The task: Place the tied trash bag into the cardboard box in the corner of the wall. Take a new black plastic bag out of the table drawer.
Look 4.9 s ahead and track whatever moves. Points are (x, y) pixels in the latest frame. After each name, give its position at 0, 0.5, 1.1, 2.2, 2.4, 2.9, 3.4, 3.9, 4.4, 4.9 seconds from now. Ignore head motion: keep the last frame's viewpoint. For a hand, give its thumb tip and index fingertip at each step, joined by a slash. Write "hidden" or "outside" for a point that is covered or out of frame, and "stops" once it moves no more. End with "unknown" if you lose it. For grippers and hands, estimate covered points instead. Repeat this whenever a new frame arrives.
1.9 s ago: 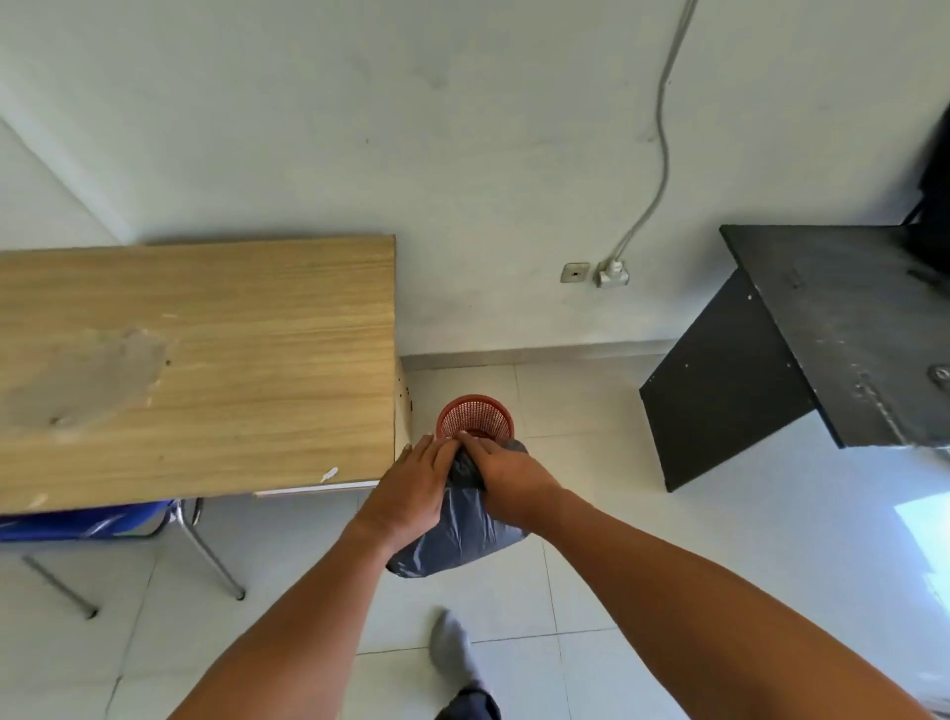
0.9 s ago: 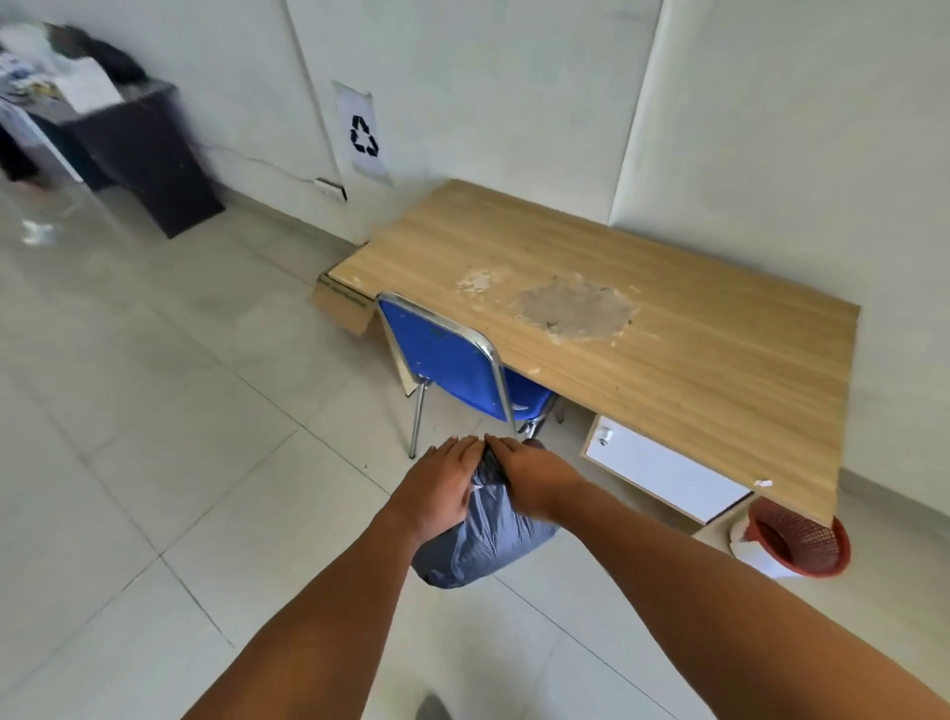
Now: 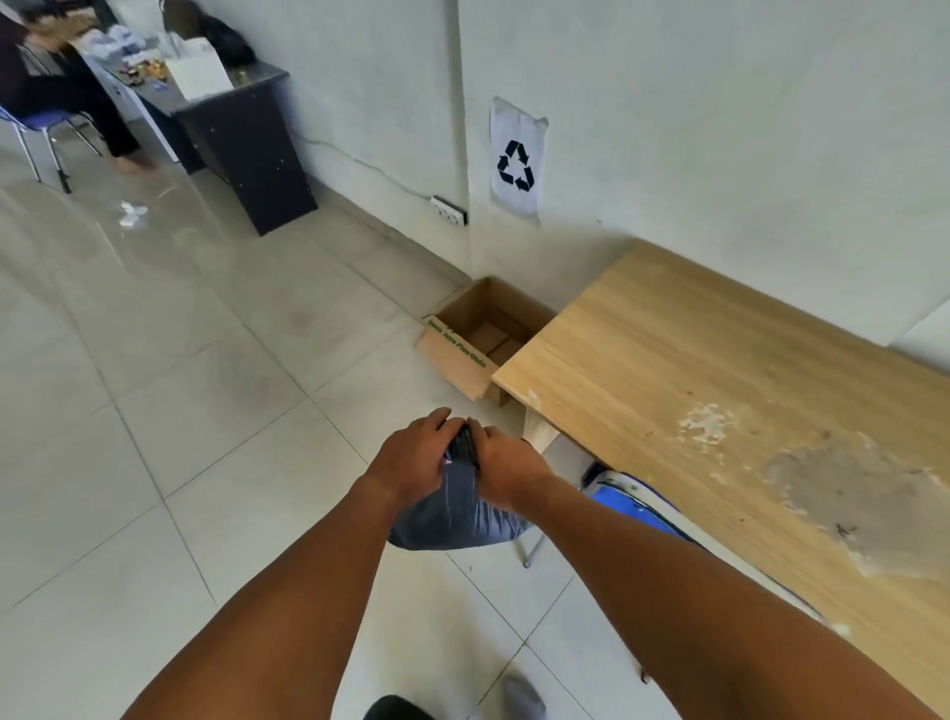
tied black trash bag: (459, 502) (392, 347) (444, 274) (476, 330) (480, 332) (480, 332) (480, 332) (480, 332) hidden hidden
left hand: (445, 457)/(460, 416) (397, 324)/(417, 297) (447, 268)/(464, 250) (471, 333)/(486, 322) (466, 337)/(480, 324) (461, 318)/(473, 303) (442, 258)/(453, 244) (418, 222)/(434, 214) (468, 277)/(494, 277) (600, 483)/(651, 483)
right hand: (481, 473)/(472, 415) (414, 332)/(425, 295) (456, 277)/(470, 246) (477, 340)/(490, 324) (468, 336)/(487, 328) (465, 323)/(487, 314) (457, 271)/(482, 263) (418, 236)/(438, 228) (460, 306)/(489, 309) (555, 629)/(605, 647)

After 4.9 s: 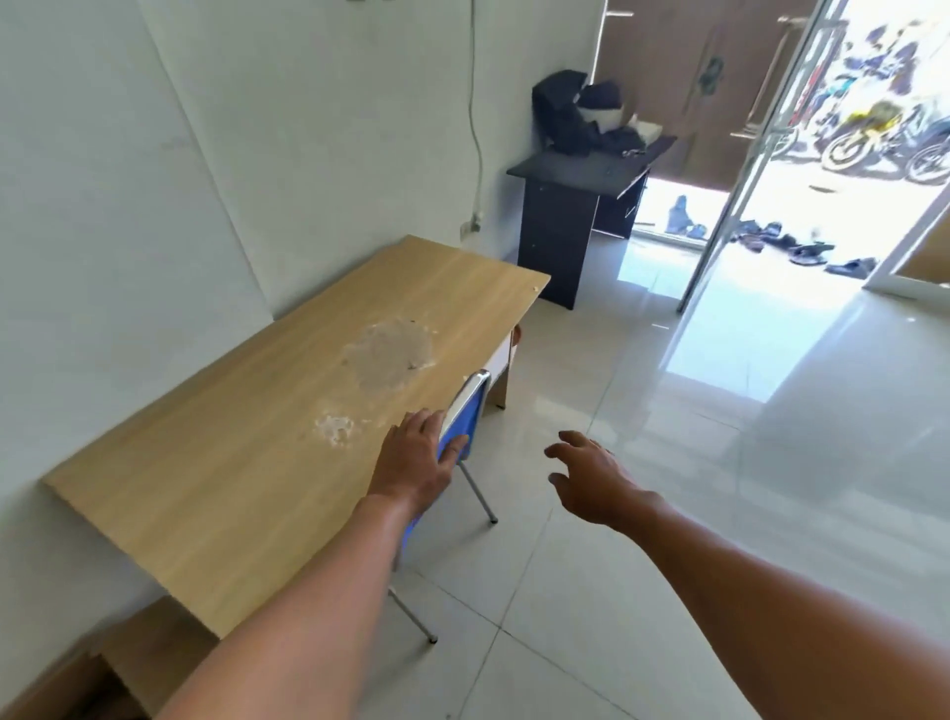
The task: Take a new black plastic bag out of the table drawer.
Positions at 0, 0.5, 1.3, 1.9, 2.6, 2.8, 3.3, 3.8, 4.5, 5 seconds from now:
white desk drawer: hidden hidden hidden hidden (528, 326) (528, 326) (501, 325) (523, 328) (544, 336) (547, 340)
left hand: (463, 435)/(440, 421) (569, 332)/(545, 336) (523, 288)/(503, 293) (505, 316)/(486, 324) (510, 323)/(497, 336) (507, 325)/(493, 336) (504, 326)/(492, 337) (506, 325)/(491, 336) (534, 345)/(516, 340) (532, 346)/(517, 347)
right hand: (553, 476)/(548, 450) (620, 373)/(611, 359) (580, 277)/(565, 274) (535, 299)/(523, 291) (540, 310)/(526, 306) (536, 327)/(526, 332) (497, 319)/(493, 324) (517, 327)/(525, 333) (538, 339)/(550, 342) (545, 308)/(549, 310)

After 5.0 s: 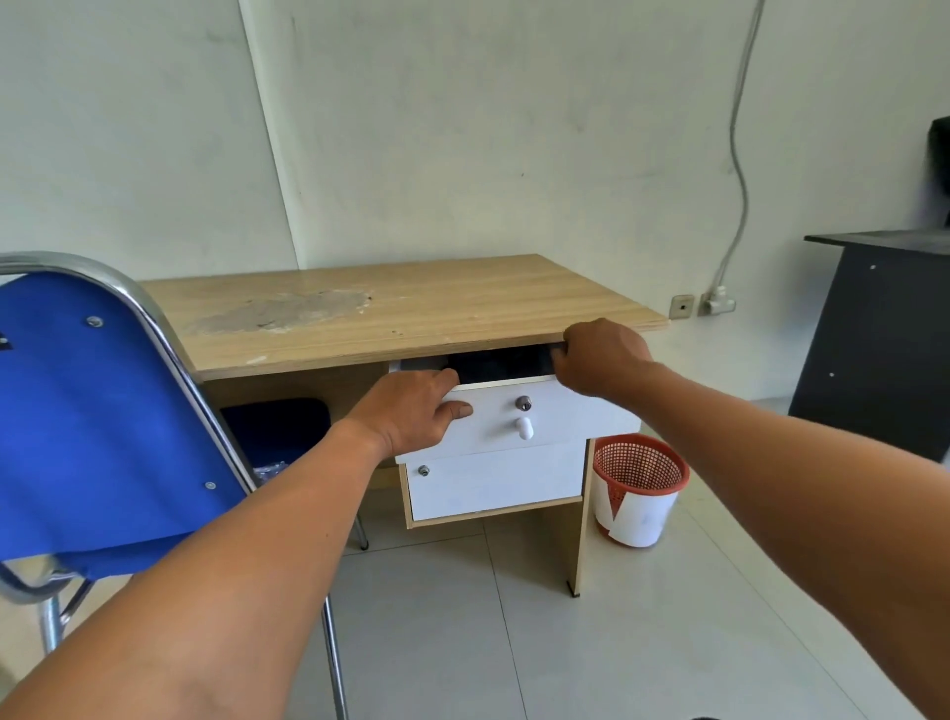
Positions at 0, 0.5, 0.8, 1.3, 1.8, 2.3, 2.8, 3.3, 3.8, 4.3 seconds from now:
white desk drawer: (522, 414) (520, 417) (521, 415) (521, 415) (521, 415) (521, 415) (521, 415) (521, 415) (519, 401) (505, 374)
new black plastic bag: (497, 364) (497, 364) (492, 366) (491, 362) (496, 331) (485, 288) (491, 312) stops
left hand: (468, 401)/(445, 391) (466, 401)/(445, 388) (455, 362)/(428, 320) (448, 350)/(423, 332) (470, 347)/(451, 337) (444, 300)/(434, 294) (464, 346)/(459, 303) (493, 374)/(463, 301) (476, 400)/(448, 297) (465, 369)/(430, 289)
right hand: (565, 348)/(581, 362) (540, 368)/(548, 377) (538, 367)/(548, 372) (544, 344)/(552, 349) (549, 294)/(567, 303) (539, 256)/(538, 264) (528, 303)/(541, 311) (537, 401)/(551, 301) (545, 405)/(561, 318) (530, 368)/(558, 315)

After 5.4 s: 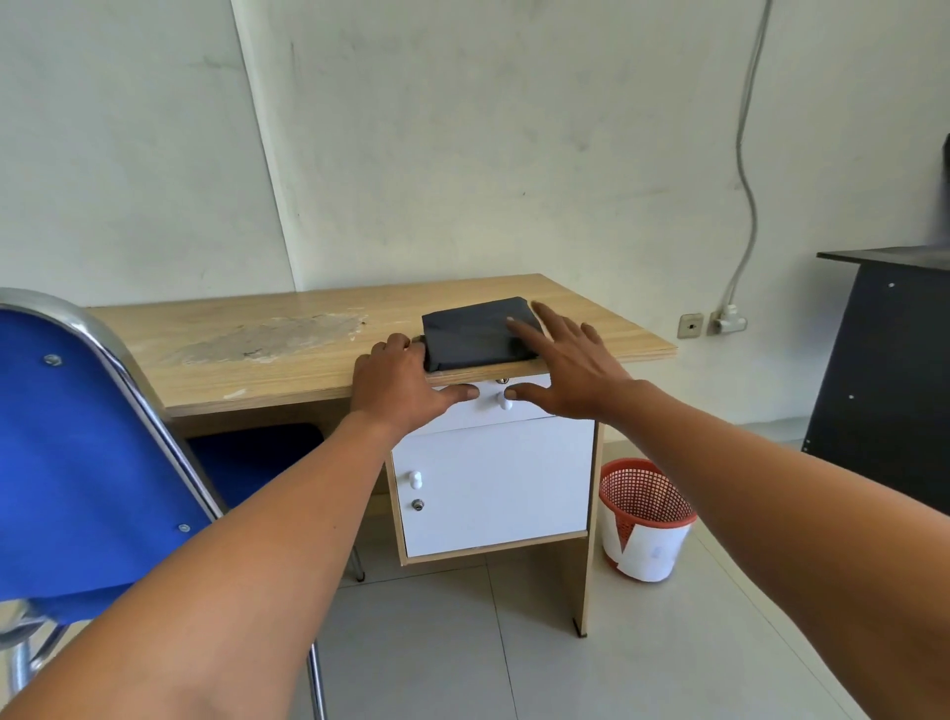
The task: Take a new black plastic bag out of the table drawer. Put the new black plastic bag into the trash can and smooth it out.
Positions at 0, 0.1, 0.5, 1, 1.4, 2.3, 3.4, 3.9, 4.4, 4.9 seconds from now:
new black plastic bag: (479, 334) (477, 338) (470, 322) (504, 27) outside outside outside (835, 17) (831, 50) (811, 96)
left hand: (475, 387)/(421, 352) (471, 387)/(428, 360) (452, 348)/(435, 329) (479, 11)/(475, 17) outside outside (690, 1)/(689, 11) (794, 2)/(781, 55) (766, 106)/(748, 119) (728, 105)/(735, 124)
right hand: (506, 390)/(513, 320) (505, 392)/(507, 339) (507, 341)/(518, 344) (540, 40)/(563, 61) outside outside outside outside/(799, 17) outside/(817, 11) (784, 71)/(771, 97)

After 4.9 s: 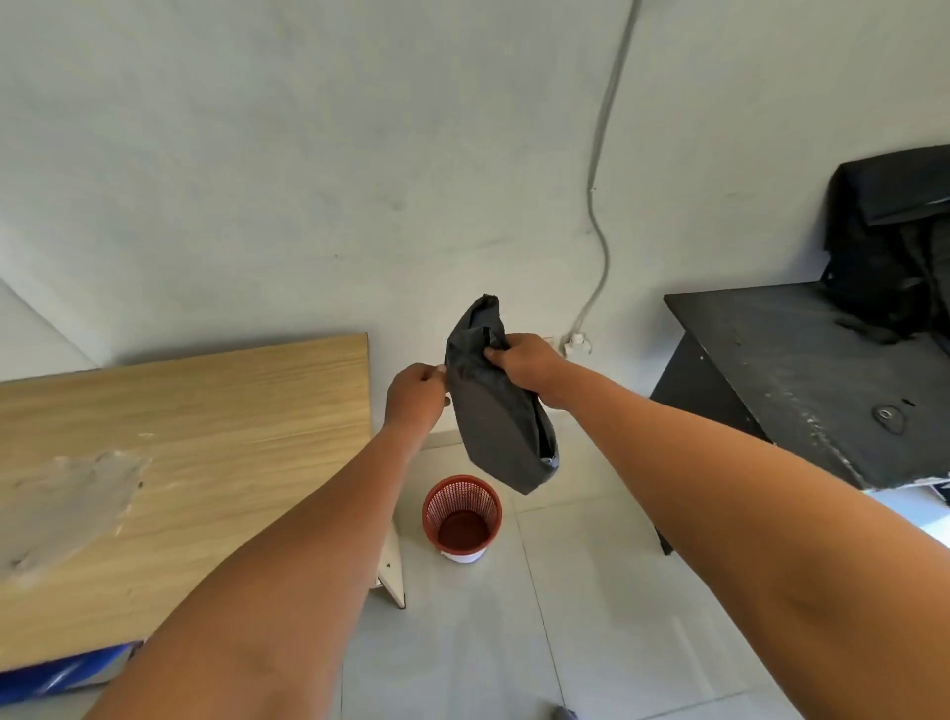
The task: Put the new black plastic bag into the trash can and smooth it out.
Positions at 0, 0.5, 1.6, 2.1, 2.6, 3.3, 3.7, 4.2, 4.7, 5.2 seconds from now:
new black plastic bag: (497, 401) (484, 423) (466, 516) (474, 508) (477, 516) (484, 521) (484, 521) (476, 529) stops
left hand: (438, 367)/(448, 382) (454, 383)/(454, 400) (461, 488)/(459, 487) (435, 496)/(440, 495) (412, 512)/(396, 511) (472, 522)/(467, 524) (490, 518)/(480, 513) (477, 512)/(481, 510) (485, 526)/(479, 511) (477, 519)/(471, 515)
right hand: (488, 351)/(486, 357) (475, 397)/(471, 405) (466, 500)/(462, 497) (481, 475)/(486, 481) (526, 472)/(528, 472) (510, 469)/(515, 480) (476, 503)/(487, 512) (477, 502)/(479, 508) stops

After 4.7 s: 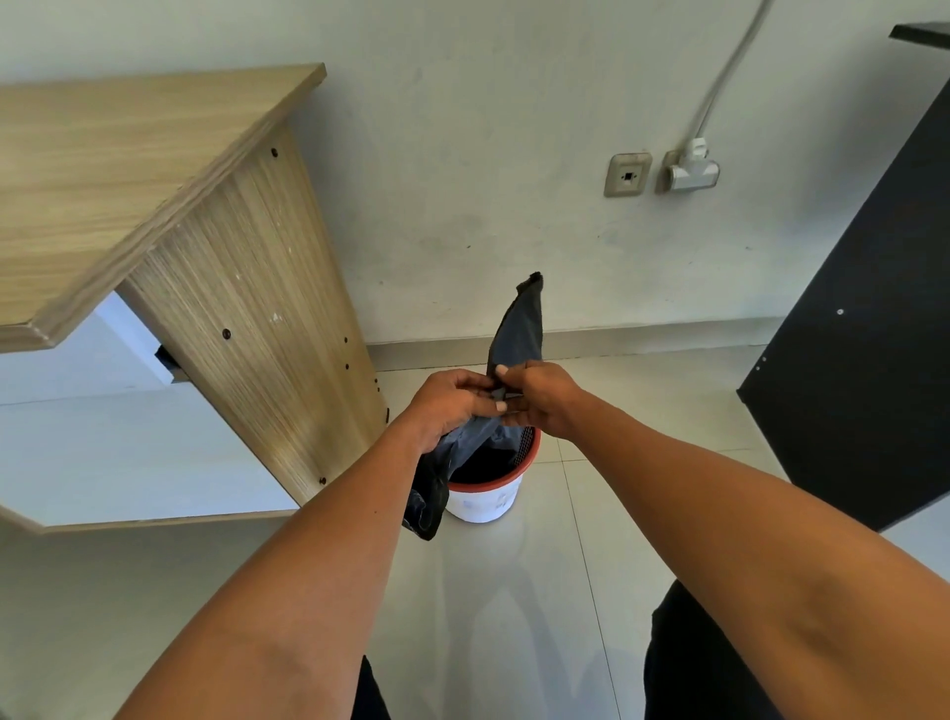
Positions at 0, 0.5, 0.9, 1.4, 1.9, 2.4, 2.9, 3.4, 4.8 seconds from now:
new black plastic bag: (484, 425) (484, 420) (483, 421) (480, 418) (476, 414) (485, 409) (477, 435) (480, 435) (486, 541)
left hand: (505, 414)/(496, 392) (491, 398)/(481, 398) (473, 384)/(474, 386) (460, 388)/(459, 381) (447, 378)/(437, 405) (384, 409)/(374, 430) (481, 458)/(494, 438) (468, 436)/(477, 429) (444, 465)/(437, 483)
right hand: (496, 374)/(494, 383) (502, 364)/(501, 379) (479, 382)/(484, 396) (494, 377)/(504, 386) (544, 391)/(538, 392) (582, 427)/(593, 424) (549, 438)/(569, 402) (507, 466)/(501, 438) (539, 459)/(549, 464)

